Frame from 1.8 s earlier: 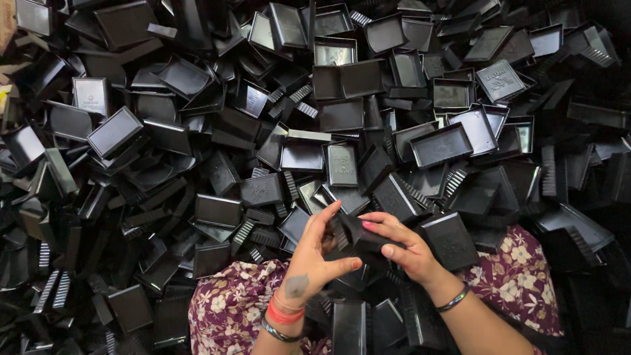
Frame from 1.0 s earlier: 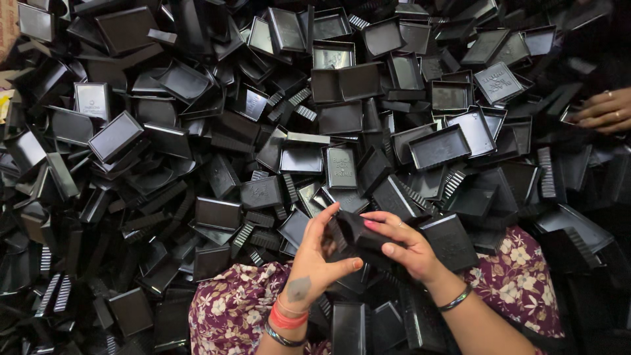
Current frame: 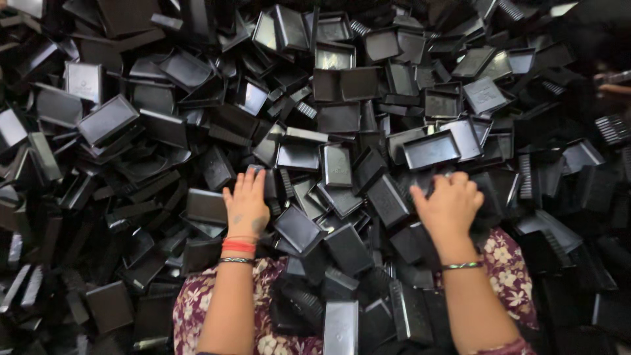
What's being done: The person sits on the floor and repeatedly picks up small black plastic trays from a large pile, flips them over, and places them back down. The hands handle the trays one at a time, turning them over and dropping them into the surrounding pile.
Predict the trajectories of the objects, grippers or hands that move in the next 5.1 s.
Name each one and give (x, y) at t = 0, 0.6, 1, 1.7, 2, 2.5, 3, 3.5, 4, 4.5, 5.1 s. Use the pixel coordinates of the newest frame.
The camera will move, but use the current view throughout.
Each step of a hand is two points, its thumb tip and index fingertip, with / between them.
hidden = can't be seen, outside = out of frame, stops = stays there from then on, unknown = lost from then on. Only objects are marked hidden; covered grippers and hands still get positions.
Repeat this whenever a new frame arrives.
black embossed plastic lid: (262, 183) (356, 247) (372, 270) (388, 275) (376, 326) hidden hidden hidden hidden hidden hidden
black ribbed plastic tray: (430, 185) (422, 231) (406, 269) (391, 276) (376, 326) hidden hidden hidden hidden hidden hidden
glossy black plastic tray: (297, 229) (297, 229) (297, 229) (297, 229) (299, 222) (416, 237) (437, 269) (406, 284) (390, 299) (388, 312) (393, 304)
black embossed plastic lid: (388, 200) (388, 200) (388, 200) (388, 200) (388, 200) (373, 218) (355, 239) (360, 277) (349, 303) (349, 312) (381, 307)
left hand: (259, 197)/(261, 166) (346, 253)/(341, 214) (383, 304)/(375, 240) (366, 280)/(364, 258) (290, 228)/(287, 223) (382, 213)/(398, 189) (377, 268)/(349, 207) (392, 325)/(366, 234) (387, 350)/(356, 254) outside/(352, 259) (350, 300)/(335, 260)
right hand: (417, 187)/(435, 180) (407, 227)/(418, 211) (416, 299)/(421, 261) (403, 294)/(405, 263) (382, 309)/(378, 275) (435, 270)/(418, 235) (465, 297)/(444, 257) (444, 319)/(420, 278) (433, 329)/(406, 290) (430, 342)/(404, 302) (408, 322)/(410, 286)

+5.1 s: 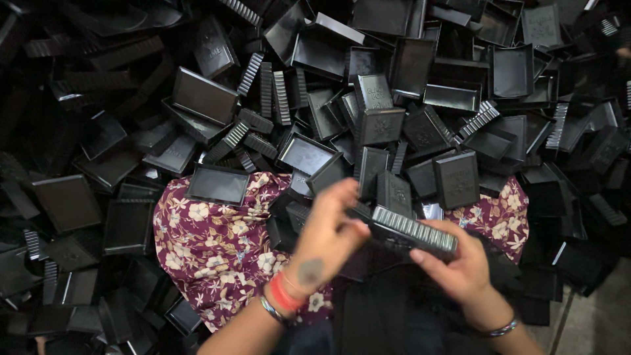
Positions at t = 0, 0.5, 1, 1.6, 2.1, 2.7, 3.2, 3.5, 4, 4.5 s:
shallow black plastic tray: hidden (425, 216) (454, 211) (417, 220) (412, 232) (386, 227) (414, 266) (410, 259) (405, 268) hidden
black ribbed plastic lid: hidden hidden (370, 176) (386, 206) (378, 210) (375, 220) (414, 266) (410, 259) (405, 268) hidden
glossy black plastic tray: (513, 72) (513, 72) (513, 72) (513, 72) (513, 72) (513, 72) (513, 72) (513, 72) (513, 72) (501, 67)
left hand: (363, 225)/(350, 184) (386, 209)/(381, 199) (352, 184)/(346, 164) (367, 197)/(371, 176) (384, 238)/(375, 189) (371, 228)/(362, 191) (411, 286)/(401, 250) (408, 286)/(404, 236) (385, 288)/(387, 243) (367, 156)/(365, 120)
right hand: (414, 250)/(419, 218) (410, 240)/(418, 177) (470, 210)/(462, 181) (428, 219)/(401, 196) (416, 256)/(405, 207) (391, 257)/(413, 210) (466, 262)/(424, 227) (451, 226)/(429, 225) (481, 176)/(456, 179) (448, 89)/(469, 61)

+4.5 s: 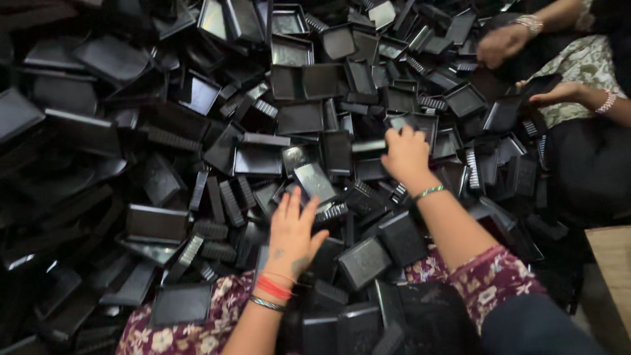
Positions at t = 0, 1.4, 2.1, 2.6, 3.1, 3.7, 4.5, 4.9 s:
glossy black plastic tray: (412, 132) (365, 202) (365, 202) (365, 202) hidden hidden hidden hidden
black ribbed plastic lid: hidden (293, 205) (341, 237) hidden hidden hidden hidden hidden
black plastic tray: hidden hidden hidden hidden (377, 203) (372, 242) (426, 262) (350, 304)
black plastic lid: hidden hidden hidden (328, 266) (359, 259) (322, 250) (422, 264) (341, 306)
left hand: (325, 231)/(314, 200) (306, 224)/(278, 191) (333, 250)/(322, 207) (324, 340)/(352, 294) (330, 264)/(347, 233) (334, 278)/(319, 211) (396, 338)/(376, 266) (322, 310)/(332, 284)
right hand: (379, 156)/(387, 132) (358, 257)/(362, 240) (357, 266)/(346, 227) (389, 213)/(397, 191) (391, 243)/(387, 211) (382, 270)/(370, 242) (483, 230)/(438, 238) (377, 175)/(362, 183)

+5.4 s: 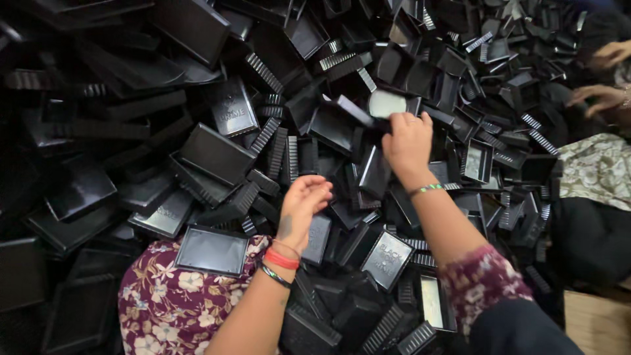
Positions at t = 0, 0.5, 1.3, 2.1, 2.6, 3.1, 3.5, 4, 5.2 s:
small black plastic tray: (387, 105) (336, 205) (324, 198) (324, 191) (324, 191) (324, 191) (315, 202) (296, 184) (356, 208)
black ribbed plastic case: hidden hidden hidden (367, 211) (367, 212) (317, 295) hidden hidden hidden
black embossed plastic lid: hidden (398, 171) (398, 171) (398, 171) (398, 171) (398, 171) (398, 171) (393, 173) (371, 207)
left hand: (326, 187)/(325, 177) (339, 194)/(325, 172) (340, 217)/(306, 177) (361, 223)/(343, 177) (364, 221)/(343, 178) (350, 233)/(342, 216) (305, 197)/(301, 175) (263, 173)/(289, 156) (337, 207)/(339, 182)
right hand: (383, 128)/(387, 105) (360, 226)/(362, 203) (354, 212)/(379, 206) (382, 225)/(378, 194) (361, 242)/(375, 200) (369, 210)/(365, 197) (370, 204)/(378, 176) (373, 194)/(391, 166) (374, 233)/(368, 197)

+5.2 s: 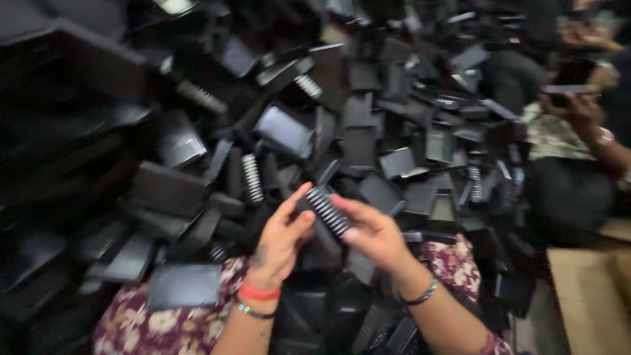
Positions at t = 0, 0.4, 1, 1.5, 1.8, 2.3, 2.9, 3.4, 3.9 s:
glossy black plastic tray: (284, 130) (284, 130) (282, 127) (301, 197) (296, 186) (314, 210) (367, 283) (380, 284) (367, 301)
black ribbed plastic lid: hidden hidden hidden hidden (345, 194) (355, 185) (372, 268) stops
left hand: (308, 214)/(308, 188) (324, 215)/(312, 197) (297, 196)/(300, 191) (300, 209)/(280, 179) (303, 218)/(274, 177) (326, 233)/(296, 183) (362, 305)/(332, 249) (376, 308)/(341, 252) (359, 306)/(335, 244)
right hand: (346, 233)/(336, 198) (341, 250)/(340, 210) (301, 158)/(303, 140) (334, 207)/(336, 213) (342, 194)/(343, 179) (361, 183)/(366, 164) (389, 273)/(371, 247) (386, 289)/(376, 248) (373, 306)/(369, 249)

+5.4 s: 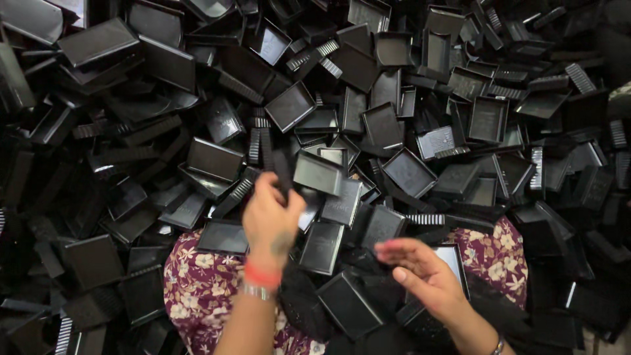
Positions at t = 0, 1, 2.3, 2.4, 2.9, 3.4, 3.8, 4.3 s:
black ribbed plastic tray: (280, 176) (412, 231) (361, 262) (360, 261) (371, 266) (372, 256) hidden hidden
shallow black plastic tray: (291, 106) (291, 106) (291, 106) (291, 106) (291, 106) (291, 106) (289, 104) (356, 232)
left hand: (298, 193)/(278, 178) (403, 255)/(389, 241) (353, 266)/(342, 237) (350, 264)/(341, 236) (355, 272)/(348, 230) (355, 269)/(349, 248) (306, 134)/(312, 115) (372, 277)/(354, 264)
right hand: (395, 273)/(387, 241) (407, 260)/(401, 210) (367, 304)/(381, 257) (369, 307)/(386, 257) (384, 294)/(390, 257) (403, 285)/(397, 240) (396, 252)/(385, 228) (352, 284)/(364, 220)

